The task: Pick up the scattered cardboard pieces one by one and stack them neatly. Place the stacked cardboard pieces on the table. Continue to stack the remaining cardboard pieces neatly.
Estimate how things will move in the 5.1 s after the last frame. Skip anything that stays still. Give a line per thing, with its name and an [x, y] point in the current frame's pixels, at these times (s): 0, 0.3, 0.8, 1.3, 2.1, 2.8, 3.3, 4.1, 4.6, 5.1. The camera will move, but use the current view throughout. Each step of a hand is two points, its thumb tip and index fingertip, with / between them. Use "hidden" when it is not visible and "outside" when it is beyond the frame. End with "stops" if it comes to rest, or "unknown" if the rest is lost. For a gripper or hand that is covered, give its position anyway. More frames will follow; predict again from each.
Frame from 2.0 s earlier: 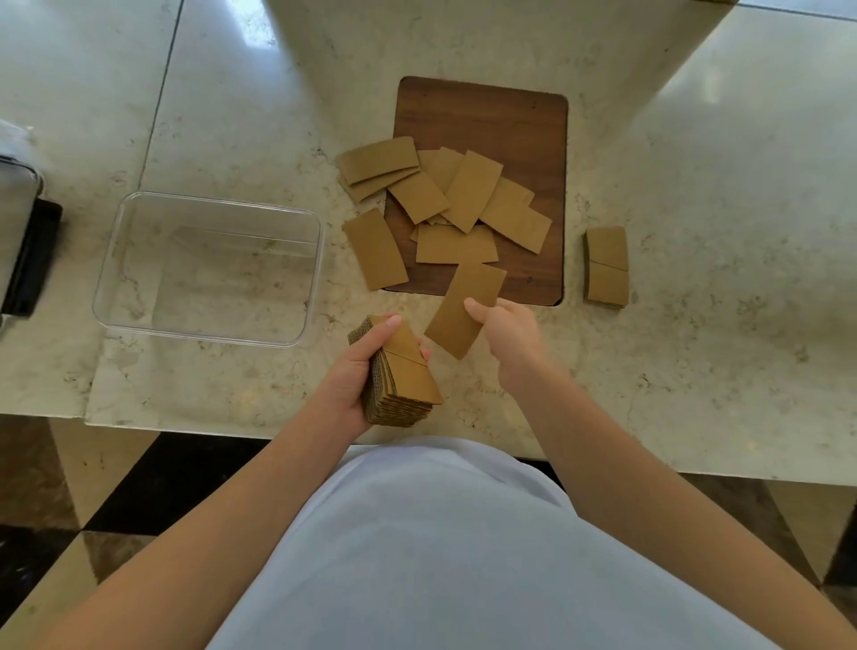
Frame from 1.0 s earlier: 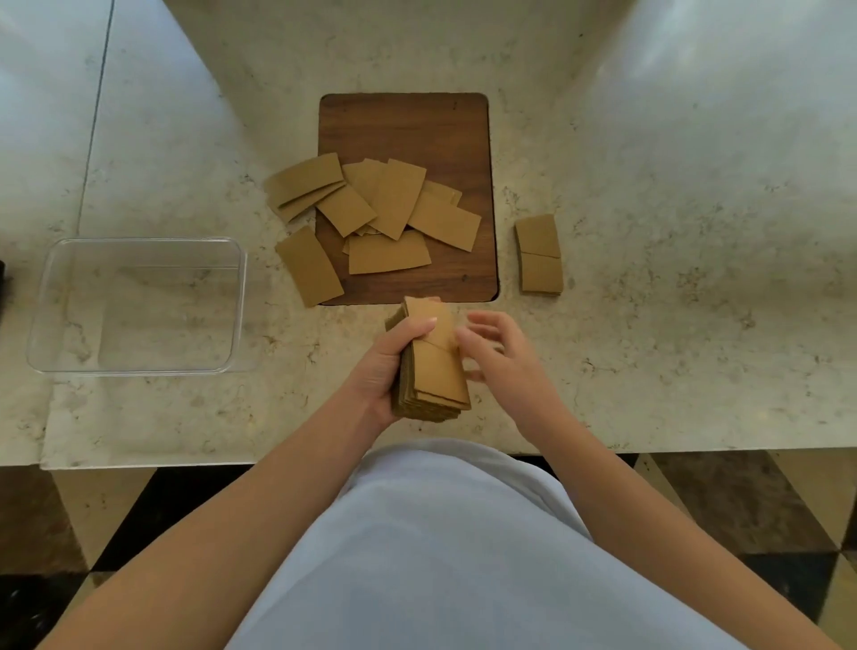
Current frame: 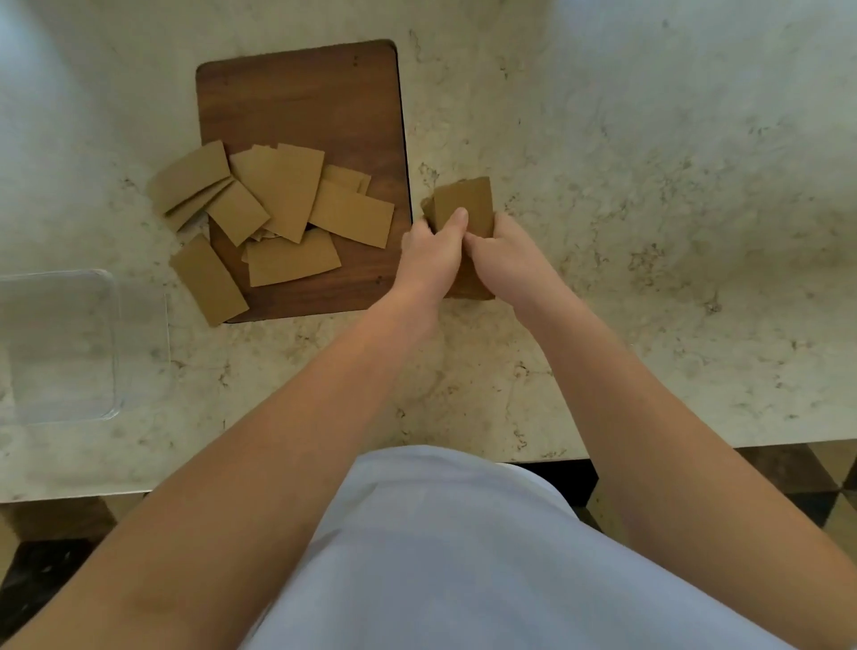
brown cardboard sleeve: [209, 280] [209, 280] [209, 280] [209, 280] [205, 274] [261, 362] [250, 374] [283, 372] [314, 394] [254, 366]
left hand: [460, 209]/[447, 219] [453, 220]/[442, 231] [449, 216]/[443, 228] [300, 333]/[318, 333] [234, 373]/[217, 337] [223, 358]/[215, 334] [244, 354]/[292, 355] [258, 369]/[260, 307] [302, 395]/[319, 365] [232, 324]/[270, 309]
right hand: [459, 224]/[464, 221] [458, 235]/[479, 233] [456, 229]/[503, 217] [318, 243]/[330, 219] [208, 313]/[230, 280] [255, 380]/[251, 356] [234, 427]/[210, 416] [316, 363]/[282, 357] [317, 346]/[280, 300] [330, 227]/[343, 198]

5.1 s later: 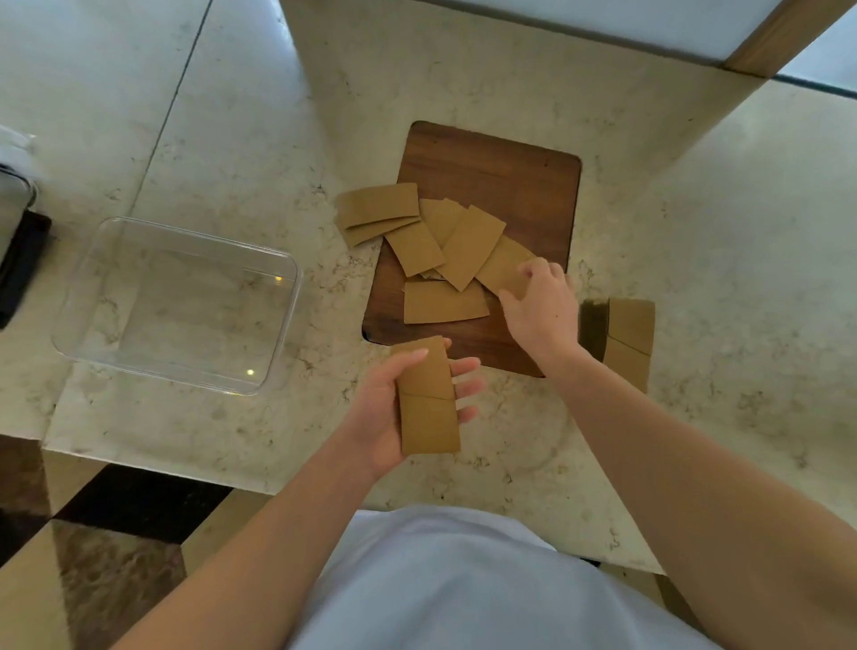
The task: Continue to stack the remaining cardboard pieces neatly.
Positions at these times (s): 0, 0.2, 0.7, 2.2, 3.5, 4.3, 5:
brown cardboard sleeve: [508, 272] [506, 271] [498, 334] [420, 356] hidden hidden hidden
brown cardboard sleeve: [446, 302] [446, 302] [446, 302] [446, 302] [483, 401] [457, 361] [431, 369]
stack of brown cardboard sleeves: hidden hidden hidden hidden [427, 433] [435, 405] [430, 371]
left hand: [434, 353]/[454, 348] [421, 332]/[446, 329] [442, 354]/[466, 365] [451, 315]/[430, 306] [436, 354]/[487, 382] [402, 333]/[440, 341] [392, 306]/[445, 314]
right hand: [503, 289]/[519, 269] [488, 295]/[524, 267] [492, 325]/[488, 339] [420, 387]/[420, 373] [494, 393]/[490, 395] [501, 352]/[490, 343] [463, 243]/[494, 257]

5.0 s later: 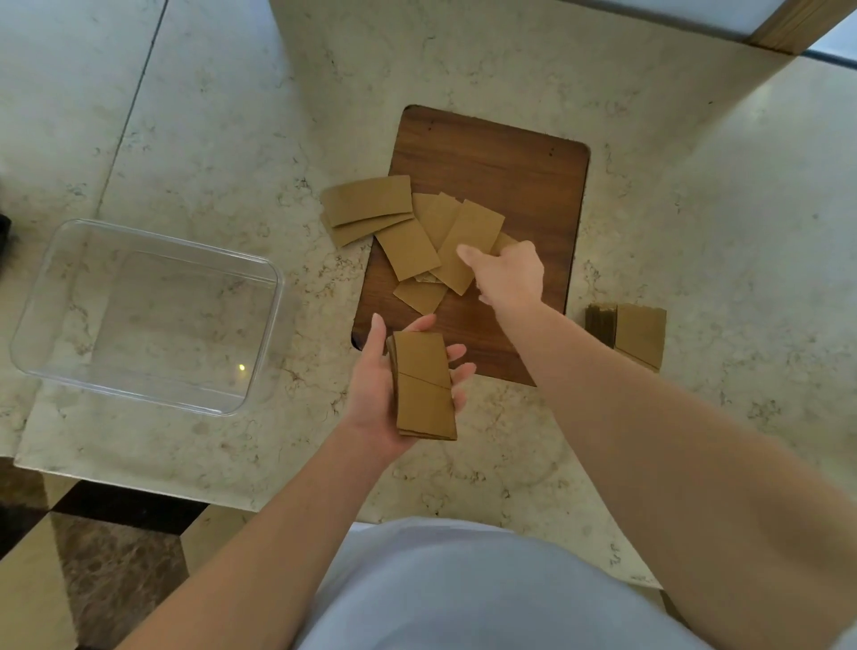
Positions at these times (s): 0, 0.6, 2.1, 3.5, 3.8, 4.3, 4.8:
brown cardboard sleeve: [469, 247] [468, 270] [437, 375] hidden hidden hidden hidden
brown cardboard sleeve: [507, 260] [507, 260] [498, 317] [447, 390] [436, 361] [436, 353] hidden
brown cardboard sleeve: hidden hidden [503, 260] [503, 260] [492, 251] [492, 272] [487, 356]
stack of brown cardboard sleeves: [423, 386] [421, 391] [436, 376] [443, 396] [435, 364] [436, 356] [460, 386]
left hand: [381, 316]/[440, 323] [397, 321]/[444, 334] [424, 312]/[451, 321] [432, 310]/[497, 348] [421, 279]/[460, 307] [425, 282]/[457, 299] [471, 304]/[500, 323]
right hand: [460, 245]/[493, 258] [467, 283]/[466, 287] [518, 297]/[491, 327] [458, 340]/[441, 318] [490, 268]/[510, 246] [492, 274]/[499, 290] [506, 350]/[496, 323]

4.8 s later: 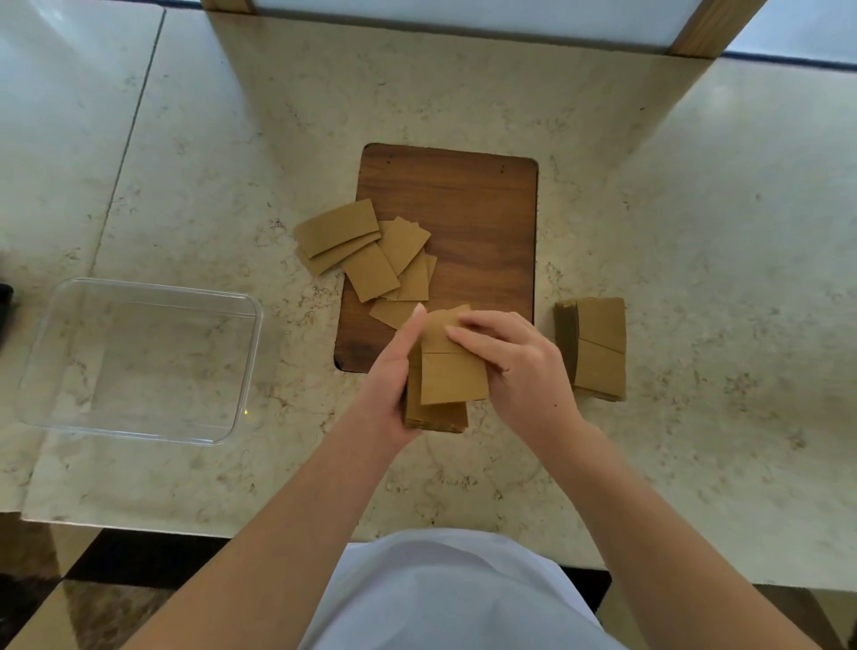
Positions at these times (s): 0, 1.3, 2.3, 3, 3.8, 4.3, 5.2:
brown cardboard sleeve: [451, 357] [385, 359] hidden hidden hidden hidden hidden
brown cardboard sleeve: [403, 244] [401, 241] [429, 325] [368, 353] hidden hidden hidden
brown cardboard sleeve: [336, 227] [336, 227] [336, 227] [336, 227] [328, 230] [357, 217] [368, 231]
stack of brown cardboard sleeves: [434, 390] [388, 365] [421, 370] [369, 358] [333, 337] [333, 322] [339, 320]
left hand: [432, 311]/[466, 327] [391, 315]/[406, 309] [382, 296]/[447, 319] [353, 299]/[371, 297] [322, 288]/[336, 282] [323, 275]/[336, 271] [325, 267]/[345, 269]
right hand: [472, 350]/[458, 326] [397, 237]/[429, 228] [478, 339]/[453, 315] [378, 253]/[386, 235] [346, 251]/[324, 200] [362, 237]/[356, 238] [369, 243]/[364, 266]

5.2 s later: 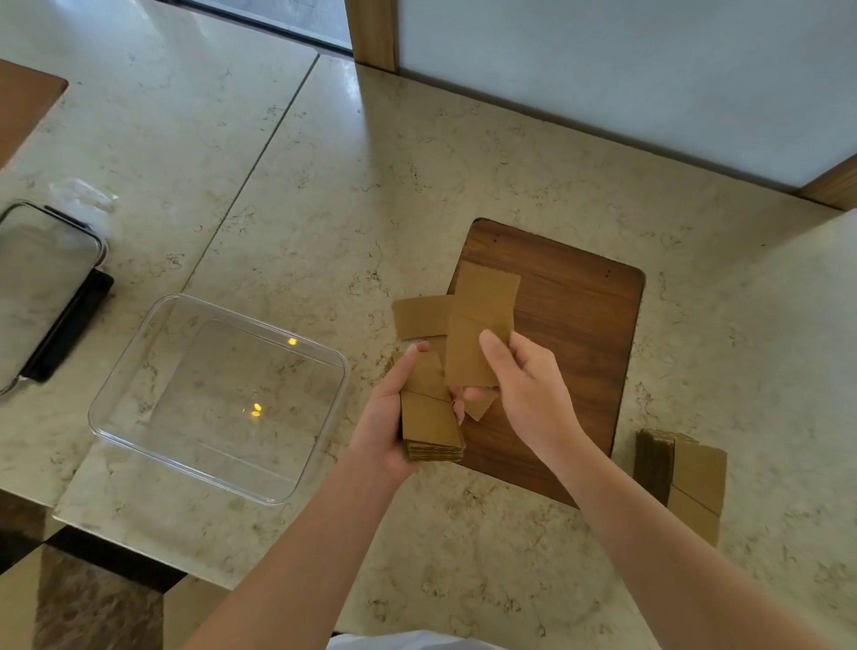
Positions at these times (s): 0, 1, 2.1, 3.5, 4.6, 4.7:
brown cardboard sleeve: [482, 324] [421, 405] hidden hidden hidden hidden
brown cardboard sleeve: [423, 316] [429, 315] [453, 428] hidden hidden hidden
brown cardboard sleeve: [450, 348] [450, 348] [450, 348] [444, 408] hidden hidden
brown cardboard sleeve: [481, 322] [481, 322] [481, 322] [481, 322] [457, 391] [455, 397]
stack of brown cardboard sleeves: [427, 405] [419, 409] [449, 435] [442, 412] [452, 413] [456, 410]
left hand: [428, 349]/[444, 351] [420, 353]/[427, 353] [475, 385]/[497, 394] [452, 368]/[460, 358] [427, 349]/[466, 351] [440, 352]/[466, 348]
right hand: [481, 337]/[469, 359] [435, 338]/[450, 297] [429, 381]/[433, 365] [500, 376]/[459, 373] [488, 375]/[467, 358] [496, 384]/[458, 369]

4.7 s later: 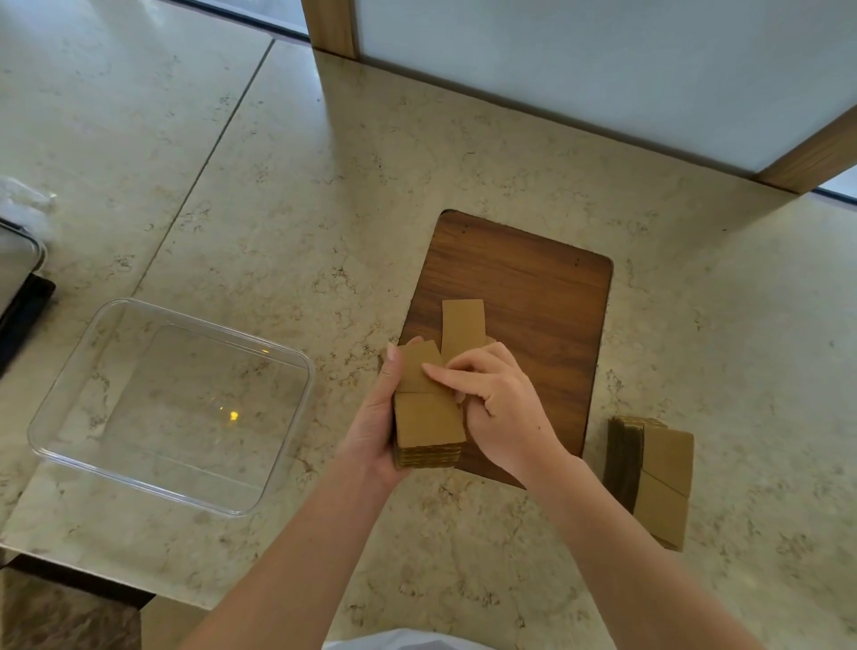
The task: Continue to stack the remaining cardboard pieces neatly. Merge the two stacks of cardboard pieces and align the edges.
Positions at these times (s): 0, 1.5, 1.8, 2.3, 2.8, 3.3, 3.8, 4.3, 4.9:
brown cardboard sleeve: [463, 328] [429, 401] [431, 415] [414, 419] hidden hidden hidden hidden hidden
brown cardboard sleeve: hidden [469, 357] [469, 357] [460, 370] [597, 514] hidden hidden hidden hidden
stack of brown cardboard sleeves: [426, 407] [430, 419] [424, 421] [409, 425] [524, 476] [625, 518] [687, 498] [677, 478] [682, 490]
left hand: [406, 350]/[436, 344] [399, 350]/[439, 350] [433, 378]/[429, 351] [409, 370]/[414, 361] [546, 423]/[548, 409] [657, 490]/[641, 479] [686, 468]/[675, 459] [680, 453]/[652, 423] [699, 453]/[608, 416]
right hand: [466, 380]/[427, 366] [464, 395]/[439, 370] [474, 366]/[463, 343] [469, 352]/[488, 335] [542, 409]/[534, 391] [671, 483]/[650, 452] [716, 490]/[715, 455] [703, 466]/[714, 438] [718, 479]/[731, 452]

